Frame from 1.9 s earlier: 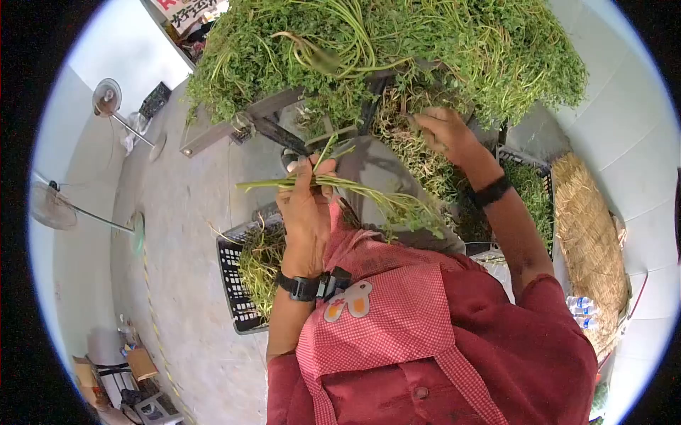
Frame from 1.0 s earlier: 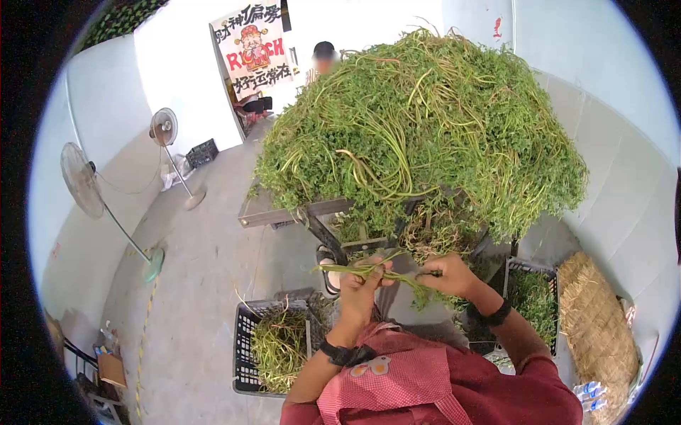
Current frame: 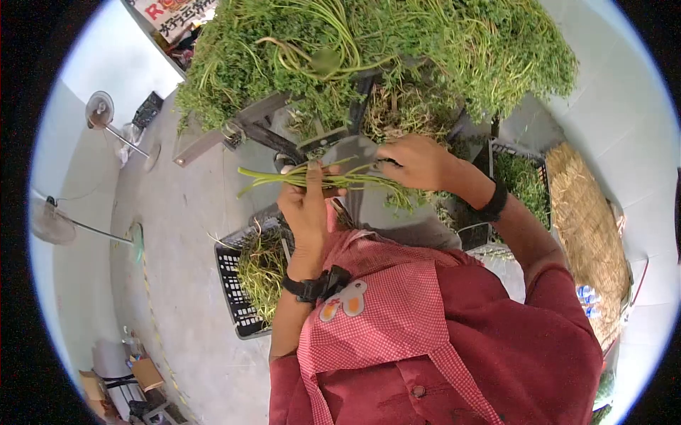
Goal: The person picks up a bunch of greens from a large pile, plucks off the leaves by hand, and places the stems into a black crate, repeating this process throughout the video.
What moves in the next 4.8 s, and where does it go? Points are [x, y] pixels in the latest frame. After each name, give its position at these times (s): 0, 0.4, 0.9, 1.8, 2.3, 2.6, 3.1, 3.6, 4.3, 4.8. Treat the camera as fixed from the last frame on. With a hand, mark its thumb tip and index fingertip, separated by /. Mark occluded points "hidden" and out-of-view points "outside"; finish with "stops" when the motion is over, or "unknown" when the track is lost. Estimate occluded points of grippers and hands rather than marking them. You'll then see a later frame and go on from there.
bunch of thin green stems: [330, 180] [330, 176] [315, 179] [319, 180] [325, 184] [329, 184] [319, 184] [319, 184] [319, 186] [298, 189]
left hand: [313, 165]/[323, 167] [318, 161]/[328, 160] [284, 171]/[289, 165] [290, 176]/[299, 167] [283, 179]/[295, 167] [286, 175]/[297, 164] [283, 178]/[294, 167] [286, 175]/[298, 167] [319, 177]/[337, 175] [272, 179]/[293, 175]
right hand: [383, 170]/[390, 162] [385, 163]/[392, 158] [418, 147]/[415, 141] [404, 148]/[409, 142] [525, 148]/[534, 139] [457, 143]/[446, 132] [382, 216]/[376, 195] [383, 198]/[381, 193] [382, 167]/[388, 166] [381, 192]/[383, 196]

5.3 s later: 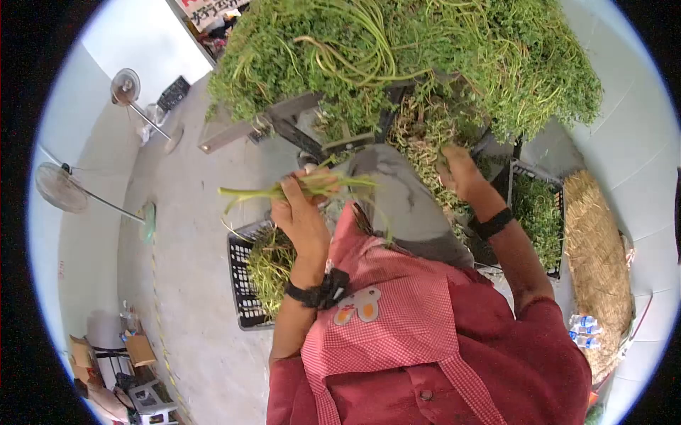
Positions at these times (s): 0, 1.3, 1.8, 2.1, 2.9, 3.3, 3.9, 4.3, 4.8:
bunch of thin green stems: [301, 189] [329, 192] [336, 193] [335, 193] [324, 215] [332, 207] [348, 212] [345, 205] [349, 206]
handful of plucked leafy tips: hidden [433, 178] [407, 180] [413, 178] [418, 195] [394, 198] [385, 204] [397, 205] [391, 211]
left hand: [285, 178]/[309, 174] [312, 177]/[331, 173] [323, 177]/[344, 177] [321, 177]/[342, 176] [290, 175]/[310, 194] [303, 176]/[324, 183] [321, 179]/[342, 190] [313, 177]/[337, 183] [330, 182]/[352, 188]
right hand: [440, 162]/[441, 158] [424, 170]/[421, 169] [384, 190]/[381, 178] [393, 185]/[390, 185] [409, 192]/[403, 190] [380, 197]/[373, 200] [367, 195]/[366, 207] [385, 207]/[381, 207] [378, 204]/[373, 208]

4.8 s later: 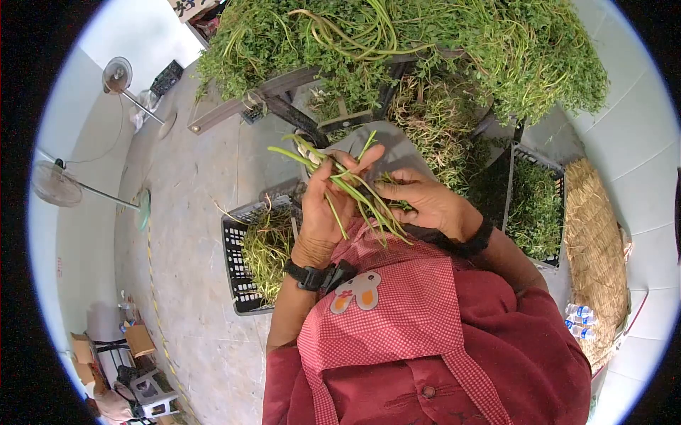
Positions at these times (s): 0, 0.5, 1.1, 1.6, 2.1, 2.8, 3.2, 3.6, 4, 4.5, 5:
bunch of thin green stems: [346, 186] [348, 189] [322, 184] [264, 231] [238, 237] hidden hidden hidden hidden hidden hidden
long-stemmed green plant with pale root: [364, 34] [364, 34] [364, 34] [364, 34] [364, 34] [364, 34] [364, 34] [364, 34] [367, 13] outside outside
handful of plucked leafy tips: [392, 191] [387, 192] [497, 154] [570, 213] hidden hidden hidden hidden hidden hidden hidden
left hand: [325, 160]/[350, 166] [334, 165]/[355, 169] [325, 165]/[335, 160] [264, 215]/[264, 211] [242, 237]/[243, 231] [233, 245]/[214, 238] [253, 231]/[249, 226] [279, 218]/[278, 209] [300, 225]/[303, 219] [315, 230]/[319, 226] [325, 215]/[327, 209]
right hand: [377, 184]/[372, 188] [373, 202]/[371, 204] [494, 144]/[494, 141] [568, 204]/[575, 198] [557, 196]/[555, 203] [538, 180]/[532, 182] [472, 113]/[466, 112] [384, 28]/[387, 32] [315, 39]/[332, 9] outside unknown

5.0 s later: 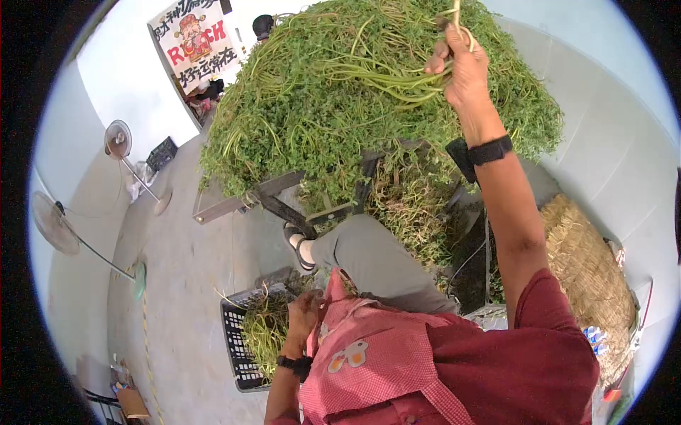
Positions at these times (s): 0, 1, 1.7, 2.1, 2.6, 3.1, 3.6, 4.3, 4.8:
long-stemmed green plant with pale root: [420, 81] [389, 244] [383, 262] [360, 260] [372, 266] [359, 272] [366, 225] [366, 216] [377, 210]
left hand: [319, 298]/[321, 294] [372, 267]/[373, 254] [369, 271]/[371, 273] [335, 253]/[341, 261] [357, 261]/[357, 264] [338, 255]/[334, 260] [284, 259]/[291, 274] [342, 253]/[358, 252] [344, 258]/[349, 265]
right hand: [451, 29]/[439, 29] [388, 186]/[358, 210] [378, 214]/[364, 227] [363, 223]/[358, 231] [363, 231]/[362, 241] [358, 242]/[359, 245] [413, 167]/[399, 176] [407, 171]/[393, 178] [403, 181]/[393, 188]

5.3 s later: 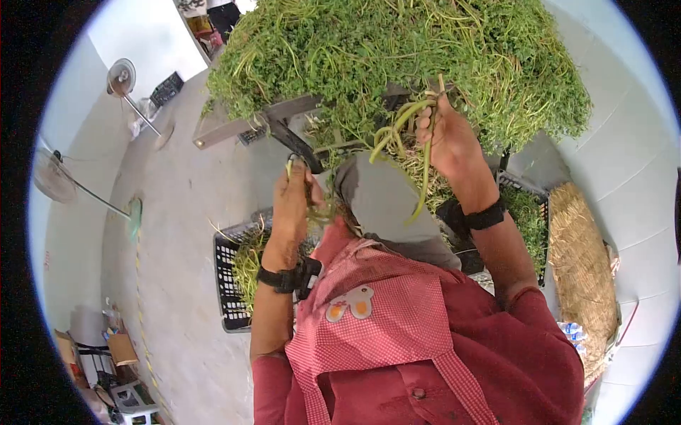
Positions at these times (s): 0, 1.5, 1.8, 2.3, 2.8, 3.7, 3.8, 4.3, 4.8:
long-stemmed green plant with pale root: [408, 133] [454, 175] [457, 183] [447, 185] [430, 191] [391, 185] [395, 190] [392, 210] [312, 190]
left hand: [302, 163]/[310, 180] [340, 188]/[346, 193] [360, 195]/[364, 189] [389, 223]/[398, 205] [341, 181]/[346, 190] [384, 188]/[385, 187] [384, 194]/[383, 193] [367, 217]/[376, 201] [296, 161]/[301, 158]
right hand: [445, 97]/[425, 97] [467, 110]/[462, 118] [468, 115]/[471, 132] [465, 106]/[466, 121] [445, 118]/[445, 149] [392, 162]/[390, 164] [388, 166]/[388, 167] [406, 212]/[412, 207] [460, 151]/[459, 155]

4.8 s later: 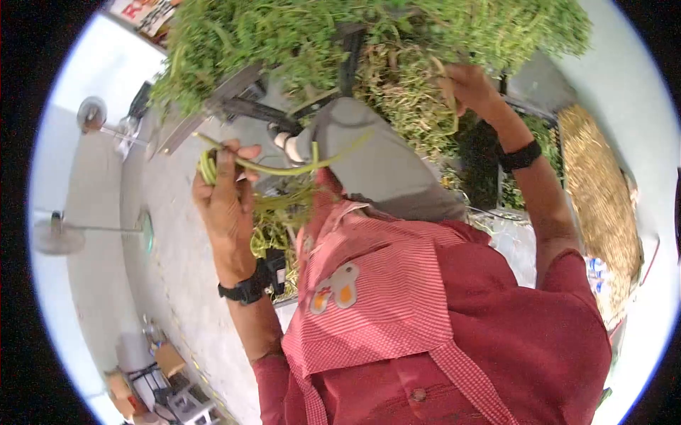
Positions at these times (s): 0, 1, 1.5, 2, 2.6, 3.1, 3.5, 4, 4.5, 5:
long-stemmed green plant with pale root: [255, 175] [251, 180] [270, 179] [264, 192] [272, 174] [284, 181] [270, 221] [194, 202] [318, 188] [304, 185]
left hand: [226, 152]/[235, 145] [242, 158]/[257, 151] [258, 158]/[273, 151] [266, 173]/[282, 172] [266, 158]/[278, 158] [278, 164]/[294, 163] [305, 175]/[310, 162] [127, 156]/[139, 154] [275, 163]/[281, 165] [250, 160]/[262, 155]
right hand: [439, 80]/[440, 85] [287, 189]/[296, 172] [311, 183]/[314, 189] [407, 79]/[406, 85] [348, 202]/[335, 183] [291, 106]/[292, 113] [185, 238]/[187, 221] [284, 211]/[270, 176] [351, 183]/[342, 167] [339, 203]/[328, 175]

